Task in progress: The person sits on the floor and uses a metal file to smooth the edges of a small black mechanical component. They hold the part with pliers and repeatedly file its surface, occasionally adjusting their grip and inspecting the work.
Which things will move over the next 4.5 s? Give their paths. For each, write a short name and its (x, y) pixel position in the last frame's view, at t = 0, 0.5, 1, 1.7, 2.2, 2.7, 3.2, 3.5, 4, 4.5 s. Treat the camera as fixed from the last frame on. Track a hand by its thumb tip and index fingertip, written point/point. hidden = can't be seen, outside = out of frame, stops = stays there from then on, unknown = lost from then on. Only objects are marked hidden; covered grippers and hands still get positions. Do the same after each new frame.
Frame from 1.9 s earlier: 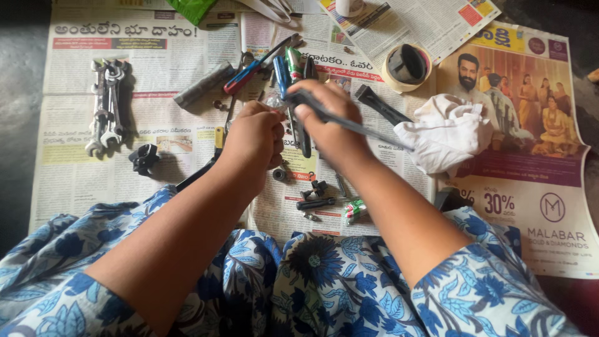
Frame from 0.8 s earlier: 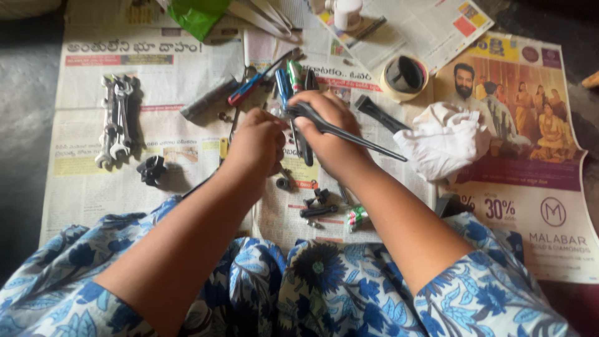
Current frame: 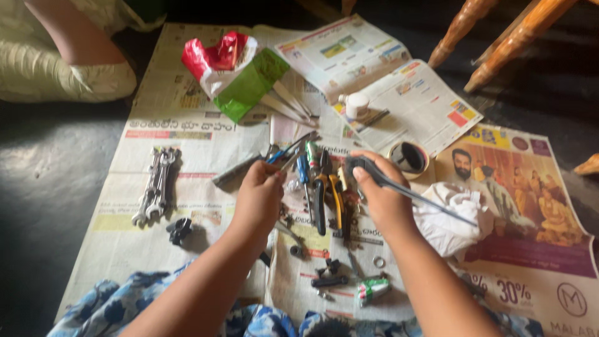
black long-handled brush: (401, 189) (401, 181) (403, 180) (409, 181) (365, 182) (309, 219) (333, 185) (347, 165) (374, 152) (414, 122)
small silver spanner: (289, 161) (288, 159) (286, 159) (282, 163) (272, 157) (268, 154) (260, 152) (251, 148) (257, 146) (302, 150)
yellow and black pliers: (328, 188) (328, 188) (328, 188) (328, 188) (328, 188) (336, 177) (347, 171) (341, 158) stops
left hand: (281, 173)/(283, 177) (280, 169)/(283, 171) (279, 169)/(282, 171) (272, 176)/(275, 175) (261, 172)/(264, 172) (259, 167)/(263, 168) (253, 164)/(255, 163) (246, 159)/(247, 157) (253, 158)/(255, 157) (296, 164)/(297, 156)
right hand: (357, 171)/(356, 157) (354, 164)/(352, 149) (357, 164)/(355, 149) (370, 163)/(369, 146) (350, 203)/(351, 213) (318, 234)/(318, 227) (318, 208)/(323, 210) (341, 184)/(343, 181) (353, 166)/(347, 175) (359, 127)/(358, 122)

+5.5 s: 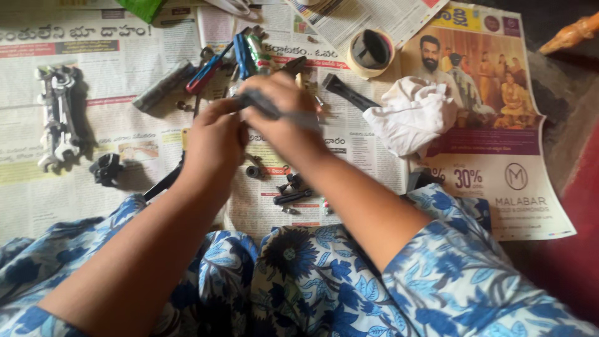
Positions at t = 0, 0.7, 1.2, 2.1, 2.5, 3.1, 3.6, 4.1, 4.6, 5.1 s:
black long-handled brush: (281, 113) (338, 109) (334, 102) (323, 114) (321, 120) (329, 110) (339, 98) (343, 92) (322, 111) (365, 85)
small silver spanner: hidden (267, 109) (265, 111) (260, 116) (263, 116) (268, 120) (274, 120) (258, 118) (231, 110) (254, 114)
left hand: (238, 119)/(245, 104) (256, 131)/(260, 124) (255, 128)/(257, 123) (255, 129)/(258, 122) (256, 131)/(259, 124) (260, 134)/(262, 127) (261, 134)/(264, 130) (245, 115)/(236, 110) (237, 115)/(251, 116) (254, 127)/(260, 127)
right hand: (253, 107)/(248, 90) (283, 100)/(287, 91) (277, 103)/(280, 98) (272, 117)/(277, 110) (274, 115)/(279, 107) (280, 112)/(285, 106) (293, 106)/(295, 98) (289, 112)/(288, 109) (260, 124)/(261, 122) (295, 91)/(294, 80)

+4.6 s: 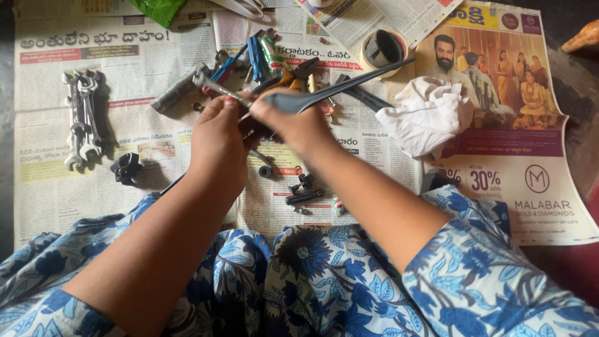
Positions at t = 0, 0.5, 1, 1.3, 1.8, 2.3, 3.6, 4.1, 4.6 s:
black long-handled brush: (323, 94) (371, 66) (349, 88) (353, 87) (342, 92) (332, 97) (316, 105) (333, 95) (342, 93)
small silver spanner: (225, 92) (250, 97) (278, 92) (274, 93) (272, 107) (261, 107) hidden (268, 103) (274, 102)
left hand: (232, 97)/(247, 99) (250, 111)/(257, 110) (276, 116)/(286, 103) (260, 106)/(270, 97) (262, 116)/(278, 105) (263, 117)/(265, 111) (256, 117)/(257, 116) (260, 115)/(261, 112) (264, 117)/(265, 112)
right hand: (256, 107)/(257, 105) (295, 72)/(294, 60) (297, 96)/(298, 84) (296, 84)/(296, 71) (280, 91)/(280, 82) (273, 103)/(271, 94) (265, 114)/(264, 103) (282, 90)/(280, 80) (290, 85)/(288, 75)

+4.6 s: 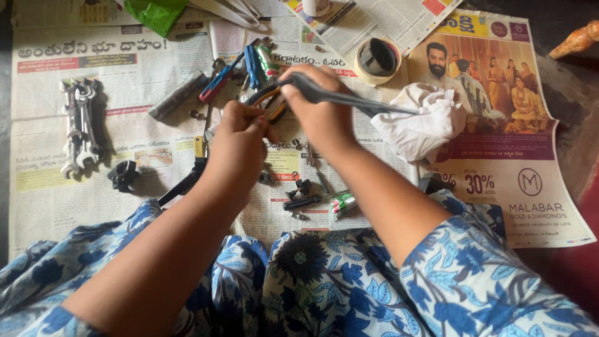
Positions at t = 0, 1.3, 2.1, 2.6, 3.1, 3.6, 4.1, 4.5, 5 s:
black long-handled brush: (337, 97) (381, 57) (310, 117) (311, 113) (323, 81) (328, 77) (320, 87) (318, 90) (310, 99)
small silver spanner: (271, 107) (268, 105) hidden hidden (267, 106) (268, 105) (253, 110) (250, 112) (247, 111)
left hand: (260, 121)/(262, 116) (251, 111)/(259, 112) (258, 115)/(273, 106) (253, 115)/(267, 102) (258, 117)/(269, 105) (259, 119)/(269, 106) (257, 114)/(267, 102) (255, 116)/(265, 104) (252, 112)/(261, 99)
right hand: (285, 90)/(284, 80) (310, 68)/(304, 66) (268, 105)/(267, 95) (267, 107)/(267, 98) (279, 98)/(279, 93) (281, 91)/(281, 89) (265, 102)/(267, 96) stops

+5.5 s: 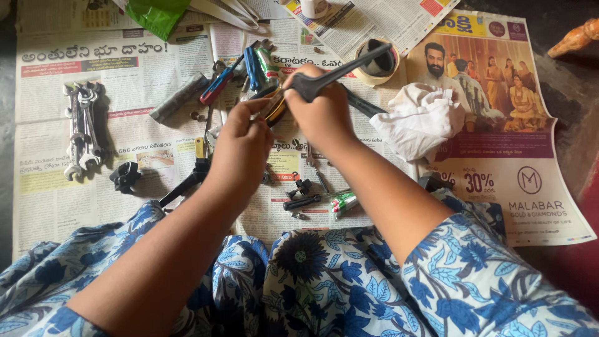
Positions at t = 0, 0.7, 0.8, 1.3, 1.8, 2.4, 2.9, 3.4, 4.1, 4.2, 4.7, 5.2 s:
black long-handled brush: (331, 77) (327, 77) (334, 71) (324, 82) (312, 91) (332, 71) (309, 86) (323, 76) (318, 86) (318, 88) (337, 71) (354, 64)
small silver spanner: (271, 105) (267, 109) (272, 109) (263, 115) (267, 110) (273, 104) hidden hidden hidden hidden (268, 104) (277, 100)
left hand: (262, 123)/(270, 109) (260, 121)/(269, 111) (265, 122)/(274, 112) (261, 118)/(270, 110) (255, 114)/(265, 106) (261, 119)/(271, 108) (254, 116)/(265, 108) (251, 116)/(261, 106) (252, 117)/(262, 106) (251, 115)/(261, 106) (258, 116)/(266, 104) (262, 116)/(274, 105)
right hand: (286, 96)/(284, 91) (278, 99)/(278, 94) (287, 94)/(286, 90) (272, 101)/(274, 96) (269, 103)/(270, 97) (285, 86)/(286, 81) (265, 107)/(266, 99) (267, 104)/(267, 97) (264, 106)/(266, 101) (264, 109)/(265, 103) (281, 93)/(281, 89) (302, 87)/(302, 80)

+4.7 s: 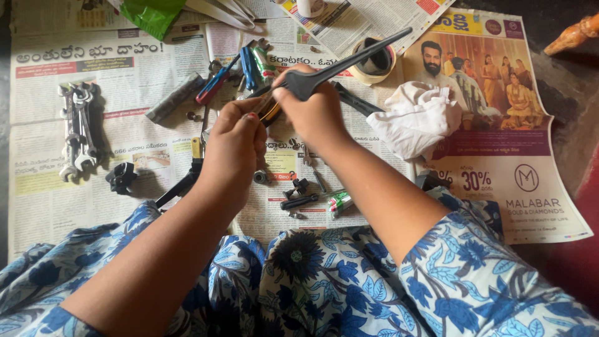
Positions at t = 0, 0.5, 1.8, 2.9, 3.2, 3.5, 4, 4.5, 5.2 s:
black long-handled brush: (332, 70) (349, 62) (359, 52) (321, 89) (338, 87) (345, 77) (341, 74) (343, 72) (317, 96)
small silver spanner: (263, 103) (272, 99) (272, 98) (248, 109) (273, 102) (273, 100) (255, 106) (224, 92) (250, 113)
left hand: (253, 116)/(262, 104) (257, 116)/(269, 105) (258, 113)/(274, 119) (254, 112)/(260, 105) (262, 115)/(267, 108) (260, 114)/(267, 107) (237, 95)/(233, 103) (232, 103)/(246, 105) (248, 118)/(258, 113)
right hand: (276, 93)/(276, 88) (298, 86)/(297, 79) (313, 42)/(294, 58) (267, 107)/(261, 91) (288, 83)/(284, 70) (293, 81)/(290, 67) (276, 99)/(272, 87) (279, 83)/(279, 85) (263, 105)/(258, 94)

